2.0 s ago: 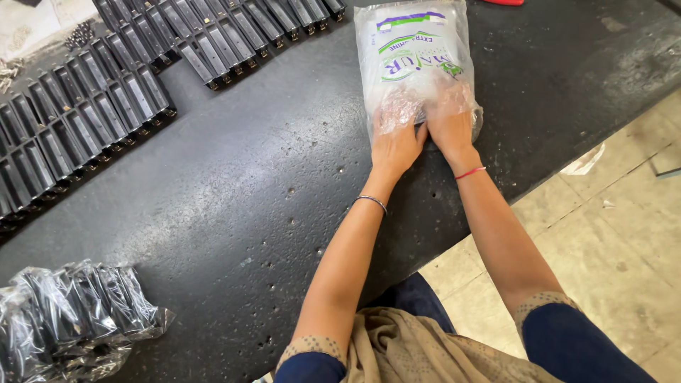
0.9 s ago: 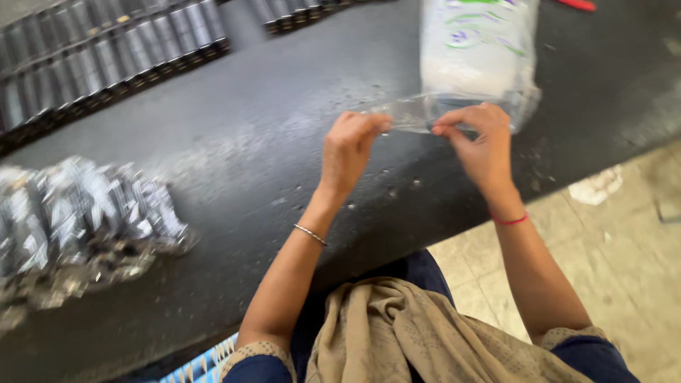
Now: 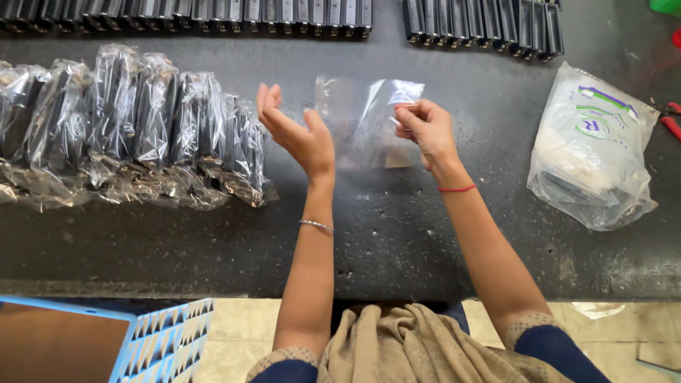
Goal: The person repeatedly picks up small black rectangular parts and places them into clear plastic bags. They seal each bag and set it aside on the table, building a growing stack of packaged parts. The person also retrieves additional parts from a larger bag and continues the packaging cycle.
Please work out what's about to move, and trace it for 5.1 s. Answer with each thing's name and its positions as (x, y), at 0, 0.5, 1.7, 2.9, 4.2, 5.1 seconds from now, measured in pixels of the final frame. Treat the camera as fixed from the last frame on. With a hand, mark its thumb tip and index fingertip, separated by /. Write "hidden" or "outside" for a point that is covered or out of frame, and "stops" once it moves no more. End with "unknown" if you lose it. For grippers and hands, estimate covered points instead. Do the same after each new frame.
black rectangular plastic part: hidden hidden hidden (447, 23) outside (365, 47)
black rectangular plastic part: hidden hidden hidden outside outside (378, 37)
black rectangular plastic part: hidden hidden hidden outside outside (393, 33)
small clear plastic bag: (369, 122) (344, 176) (383, 158) (416, 91) (304, 62) (302, 61)
left hand: (308, 112)/(282, 90) (338, 114)/(333, 113) (343, 100)/(343, 115) (422, 136)/(402, 110) (314, 92)/(315, 81) (317, 90)/(318, 83)
right hand: (398, 111)/(396, 110) (344, 125)/(347, 119) (423, 103)/(408, 117) (402, 111)/(435, 67) (337, 21)/outside (389, 75)/(384, 67)

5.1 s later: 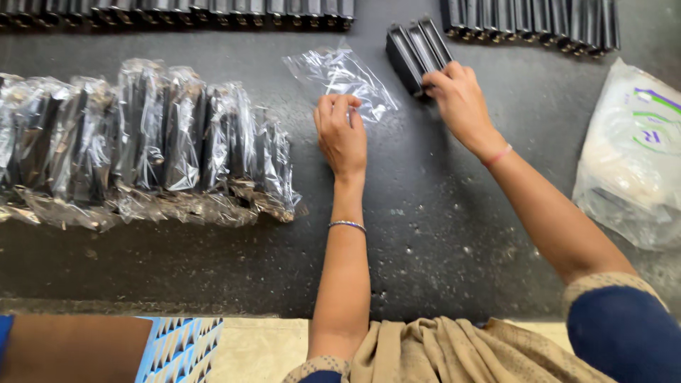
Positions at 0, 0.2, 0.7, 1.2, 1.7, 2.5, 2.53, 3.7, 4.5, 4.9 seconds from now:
black rectangular plastic part: (404, 60) (442, 107) (483, 153) (444, 160) (432, 137) (434, 132) (436, 133) (402, 157) (397, 178) (401, 174)
black rectangular plastic part: (420, 51) (460, 100) (499, 139) stops
black rectangular plastic part: (435, 46) (475, 94) (518, 135) stops
small clear plastic bag: (340, 81) (351, 85) (363, 102) (368, 108) (395, 105) (424, 118) (424, 119) (424, 153) (402, 178) (402, 170)
left hand: (354, 111)/(357, 104) (372, 112)/(369, 108) (385, 125)/(380, 126) (396, 130)/(394, 129) (414, 132)/(416, 129) (442, 153)/(442, 146) (443, 155)/(444, 148) (398, 144)/(407, 138) (413, 152)/(385, 141) (401, 134)/(389, 135)
right hand: (429, 91)/(424, 83) (473, 141)/(466, 133) (484, 200)/(500, 190) (472, 176)/(472, 181) (461, 142)/(447, 136) (442, 141)/(434, 142) (442, 140)/(434, 142) (470, 139)/(458, 136) (451, 153)/(444, 149) (441, 155)/(435, 148)

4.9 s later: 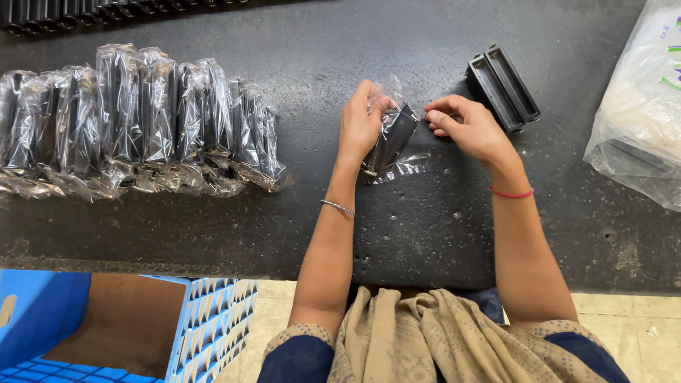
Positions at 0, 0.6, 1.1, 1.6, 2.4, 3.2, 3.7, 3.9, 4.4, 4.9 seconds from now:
black rectangular plastic part: (392, 139) (411, 114) (413, 110) (398, 136) (401, 147) (417, 114) (416, 117) (416, 121) (421, 115) (429, 113)
small clear plastic bag: (394, 135) (397, 106) (404, 110) (397, 136) (403, 140) (422, 111) (421, 112) (421, 115) (424, 111) (433, 109)
left hand: (389, 98)/(378, 100) (359, 73)/(355, 67) (404, 104)/(400, 97) (398, 107)/(387, 100) (414, 116)/(410, 85) (422, 112)/(417, 92) (420, 110)/(429, 92) (424, 114)/(432, 99) (425, 116)/(423, 92) (427, 118)/(447, 88)
right hand: (432, 116)/(427, 110) (432, 99)/(431, 92) (433, 97)/(428, 90) (417, 119)/(408, 106) (423, 128)/(411, 114) (452, 84)/(461, 83) (443, 96)/(439, 82) (444, 105)/(437, 82) (441, 98)/(436, 90) (440, 96)/(438, 92)

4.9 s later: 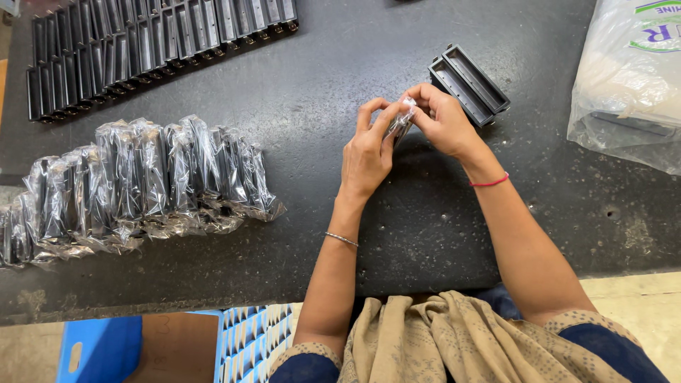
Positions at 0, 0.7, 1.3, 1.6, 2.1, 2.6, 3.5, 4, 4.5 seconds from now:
left hand: (392, 132)/(402, 102) (396, 130)/(393, 111) (396, 128)/(387, 107) (397, 124)/(393, 107) (401, 123)/(393, 108) (404, 125)/(403, 102) (394, 138)/(371, 109) (82, 142)/(59, 155) (61, 136)/(30, 137)
right hand: (404, 108)/(402, 105) (407, 103)/(398, 107) (402, 111)/(400, 108) (401, 109)/(400, 108) (409, 108)/(404, 107) (416, 105)/(415, 104) (401, 104)/(397, 97) (399, 108)/(392, 107) (500, 34)/(495, 38)

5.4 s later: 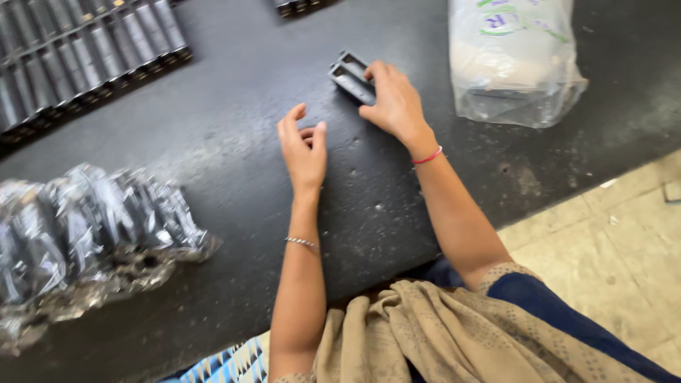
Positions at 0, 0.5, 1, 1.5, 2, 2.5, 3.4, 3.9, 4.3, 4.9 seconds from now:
black rectangular plastic part: (352, 86) (302, 138) stops
black rectangular plastic part: (365, 74) (319, 109) (321, 118) stops
small clear plastic bag: hidden hidden hidden hidden hidden hidden hidden (493, 110) (429, 198) (343, 178)
left hand: (321, 125)/(302, 107) (295, 127)/(278, 114) (280, 130)/(263, 113) (285, 125)/(254, 110) (271, 122)/(250, 104) (494, 139)/(508, 106) (438, 148)/(448, 132) (480, 131)/(494, 98) (449, 100)/(456, 83) (309, 117)/(308, 111)
right hand: (363, 105)/(368, 73) (307, 141)/(324, 104) (452, 115)/(444, 109) (507, 57)/(502, 39) (504, 60)/(506, 48) (519, 67)/(517, 57) (490, 83)/(491, 84) (461, 131)/(456, 136) (472, 174)/(465, 167) (328, 115)/(326, 110)

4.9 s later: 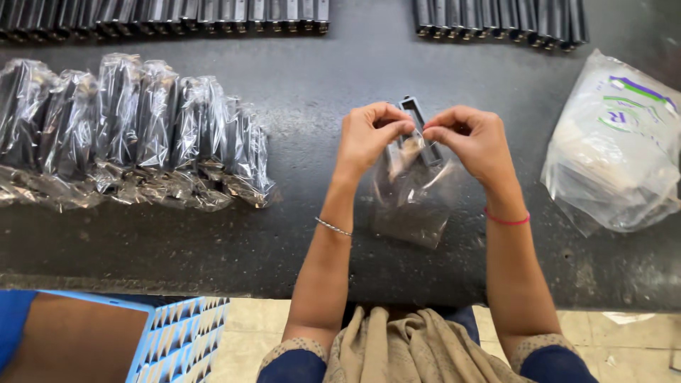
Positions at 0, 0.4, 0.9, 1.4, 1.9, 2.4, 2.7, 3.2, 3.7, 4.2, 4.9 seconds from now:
small clear plastic bag: (413, 191) (416, 193) (410, 177) (409, 176) (399, 194) (373, 193) (430, 187) (524, 115) (484, 95) (478, 89) (500, 106)
left hand: (410, 125)/(410, 119) (417, 112)/(415, 125) (414, 116)/(413, 117) (419, 104)/(417, 111) (396, 97)/(402, 114) (389, 95)/(389, 117) (444, 131)/(449, 143) (475, 169)/(462, 187) (460, 142)/(459, 117) (489, 161)/(478, 121) (473, 162)/(483, 153)
right hand: (430, 130)/(429, 126) (440, 117)/(437, 132) (430, 131)/(430, 131) (447, 113)/(443, 116) (451, 128)/(440, 145) (433, 147)/(419, 150) (464, 172)/(442, 161) (514, 98)/(528, 76) (451, 117)/(482, 72) (440, 121)/(493, 72) (475, 116)/(479, 88)

